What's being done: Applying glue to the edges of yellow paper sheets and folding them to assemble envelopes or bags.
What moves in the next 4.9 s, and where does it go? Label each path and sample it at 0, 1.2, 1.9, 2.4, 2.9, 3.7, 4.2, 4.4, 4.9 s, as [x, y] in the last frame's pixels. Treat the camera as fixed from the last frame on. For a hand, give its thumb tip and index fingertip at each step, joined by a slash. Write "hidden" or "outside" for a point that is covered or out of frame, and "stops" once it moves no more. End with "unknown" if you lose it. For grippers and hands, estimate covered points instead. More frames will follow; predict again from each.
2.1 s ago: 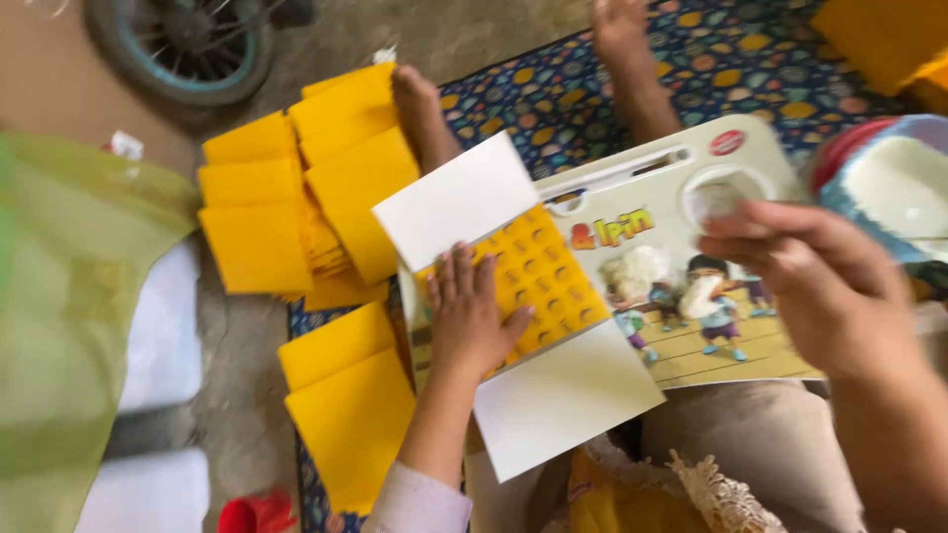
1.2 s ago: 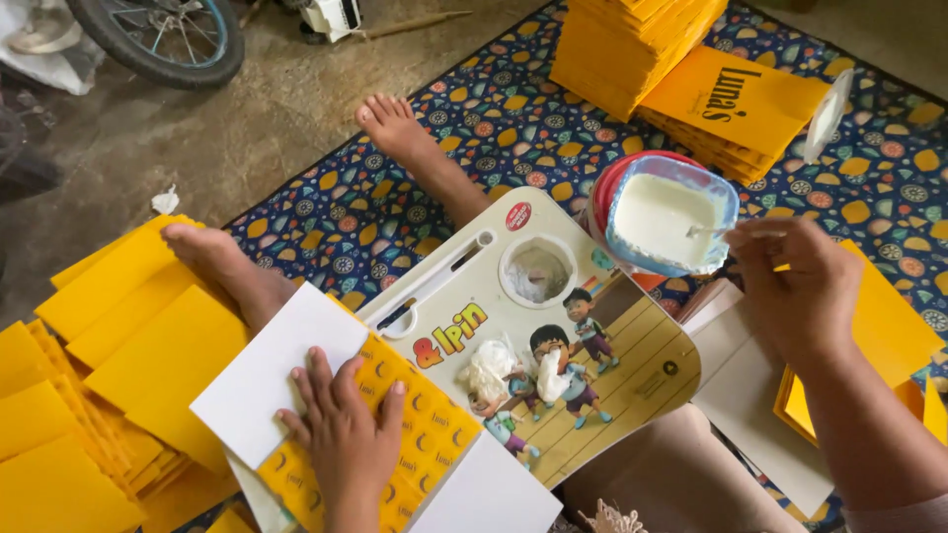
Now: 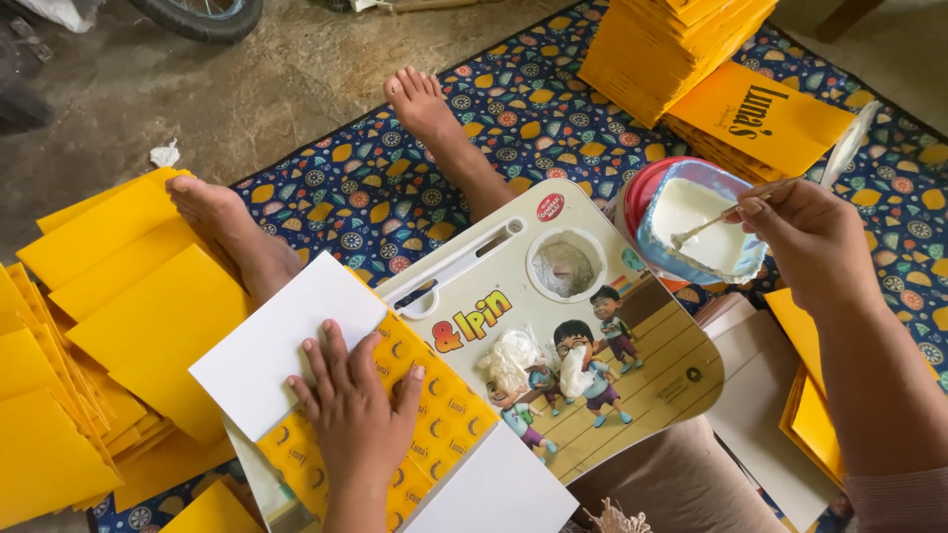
thin glue applicator stick: [723, 216] [387, 313] [354, 282] [322, 254] [356, 293] [308, 260] [215, 315] [188, 338] [178, 344]
left hand: [414, 371]/[375, 336] [409, 372]/[362, 342] [411, 371]/[363, 343] [409, 377]/[363, 347] [407, 373]/[361, 344] [406, 374]/[359, 343] [405, 373]/[350, 342] [410, 372]/[357, 328] [407, 380]/[361, 330]
right hand: [747, 204]/[749, 204] [397, 313]/[385, 315] [362, 279]/[348, 281] [327, 252]/[323, 263] [362, 286]/[350, 291] [312, 254]/[305, 258] [218, 313]/[211, 319] [191, 339]/[179, 342] [185, 341]/[173, 347]

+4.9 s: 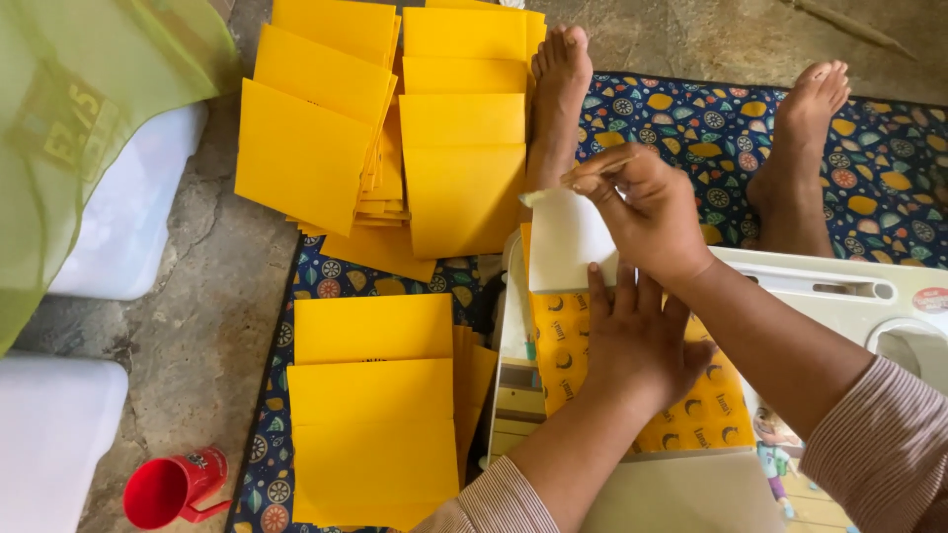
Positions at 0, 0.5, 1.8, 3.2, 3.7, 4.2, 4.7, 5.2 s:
thin glue applicator stick: [575, 181] [844, 235] outside [686, 169] [585, 173] [590, 176] [911, 308] outside
left hand: [709, 351]/[680, 277] [714, 350]/[683, 291] [703, 343]/[676, 291] [709, 344]/[686, 294] [709, 350]/[681, 285] [710, 351]/[684, 285] [721, 350]/[710, 289] [711, 345]/[686, 293]
right hand: [581, 182]/[577, 181] [883, 257]/[903, 250] outside [689, 166]/[688, 162] [591, 176]/[591, 173] [608, 179]/[603, 169] unknown

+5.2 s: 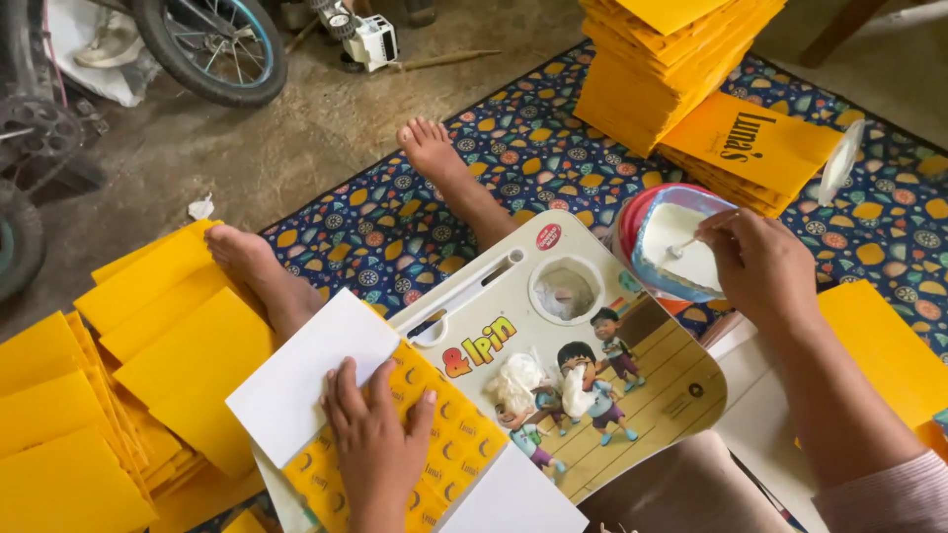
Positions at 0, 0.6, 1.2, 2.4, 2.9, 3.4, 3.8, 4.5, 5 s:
thin glue applicator stick: [702, 232] [729, 224] [581, 265] [188, 398] [250, 466] [212, 396] [260, 457] [199, 388] [322, 290]
left hand: [429, 394]/[389, 368] [430, 398]/[389, 371] [423, 394]/[381, 364] [413, 402]/[386, 364] [393, 388]/[370, 369] [415, 393]/[384, 360] [404, 390]/[373, 369] [418, 399]/[373, 364] [412, 406]/[369, 380]
right hand: [718, 234]/[712, 229] [748, 220]/[746, 215] [601, 254]/[599, 251] [202, 385]/[189, 397] [276, 458]/[246, 468] [230, 391]/[217, 396] [282, 441]/[257, 452] [216, 374]/[200, 379] [332, 282]/[324, 288]

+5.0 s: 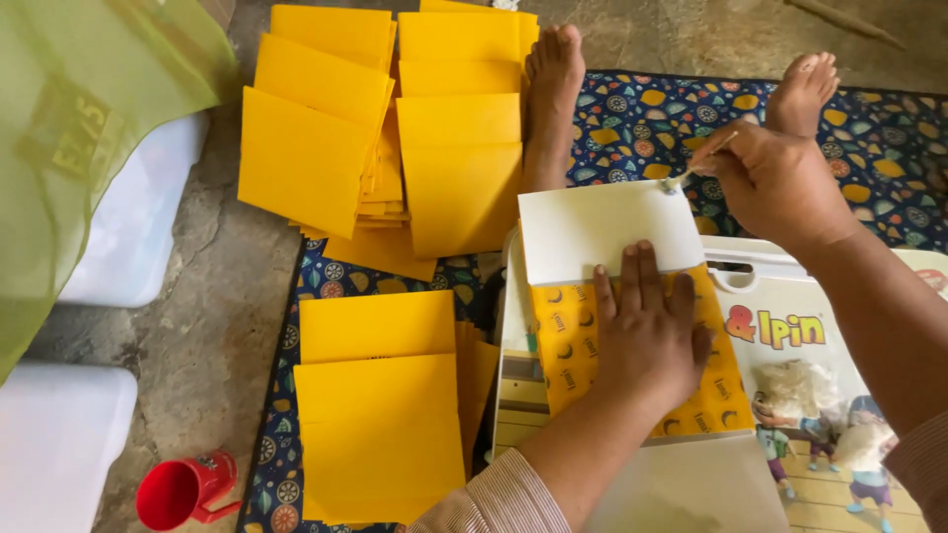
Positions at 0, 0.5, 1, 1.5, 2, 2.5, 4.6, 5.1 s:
thin glue applicator stick: [701, 161] [738, 189] [765, 263] [802, 169] outside outside hidden hidden
right hand: [719, 160]/[706, 161] [745, 192]/[731, 193] [757, 262]/[748, 255] [781, 196]/[775, 177] outside outside unknown

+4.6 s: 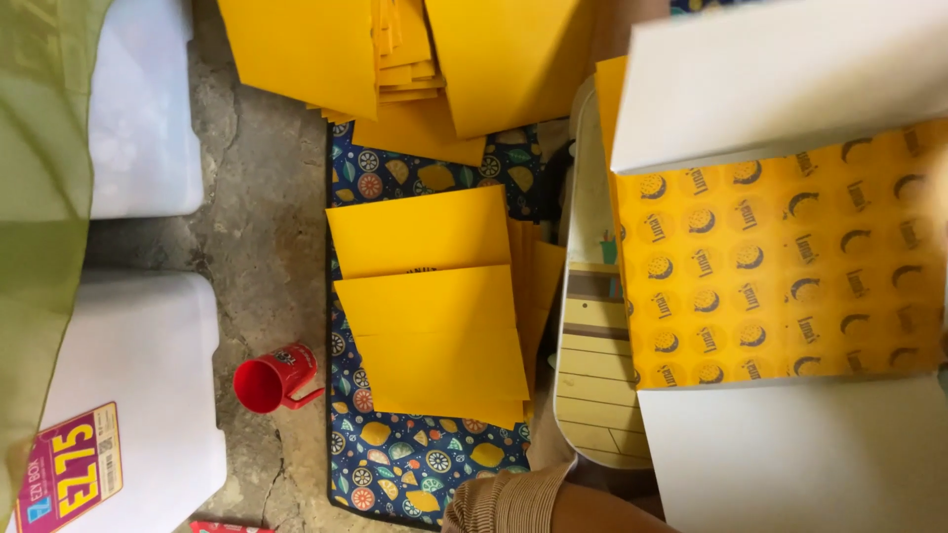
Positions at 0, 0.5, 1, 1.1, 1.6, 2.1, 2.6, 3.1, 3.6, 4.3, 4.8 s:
yellow patterned paper bag with white flaps: hidden hidden [751, 266] [737, 274] [736, 277] [738, 273] [752, 288] [735, 279] [725, 270] [704, 282] [680, 266]

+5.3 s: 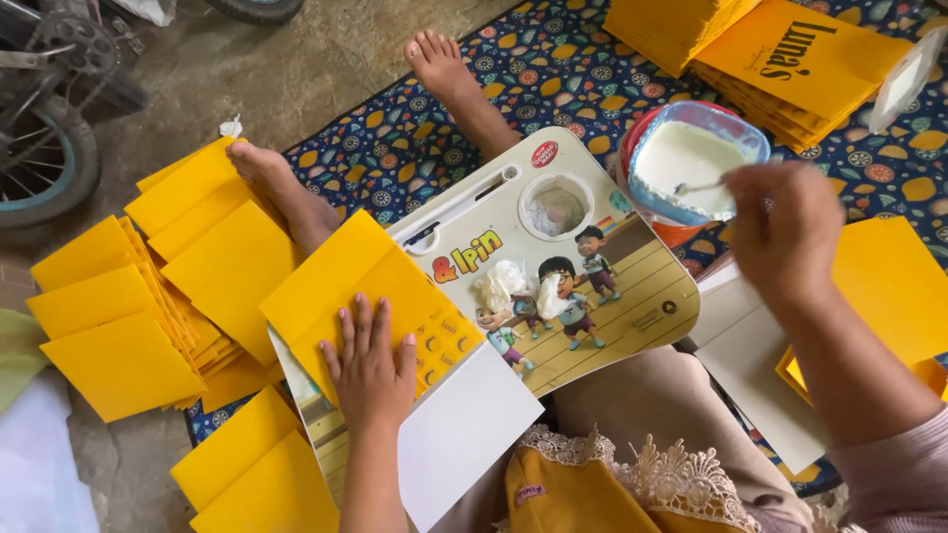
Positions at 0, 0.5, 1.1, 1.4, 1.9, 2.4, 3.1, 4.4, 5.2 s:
thin glue applicator stick: [721, 185] [711, 152] [720, 153] [709, 155] [601, 243] [456, 349] [518, 430] [470, 377] [526, 429]
yellow patterned paper bag with white flaps: [385, 341] [385, 341] [380, 344] [380, 342] [375, 340] [363, 338] stops
left hand: [404, 338]/[381, 301] [417, 340]/[381, 303] [416, 342]/[376, 304] [419, 340]/[375, 303] [437, 356]/[396, 325] [463, 372]/[385, 320] [459, 368]/[385, 318] stops
right hand: [724, 194]/[721, 193] [736, 137]/[742, 134] [770, 118]/[773, 112] [747, 126]/[746, 120] [645, 224]/[640, 217] [493, 325]/[481, 327] [555, 398]/[540, 398] [515, 355]/[498, 359] [570, 406]/[561, 408]

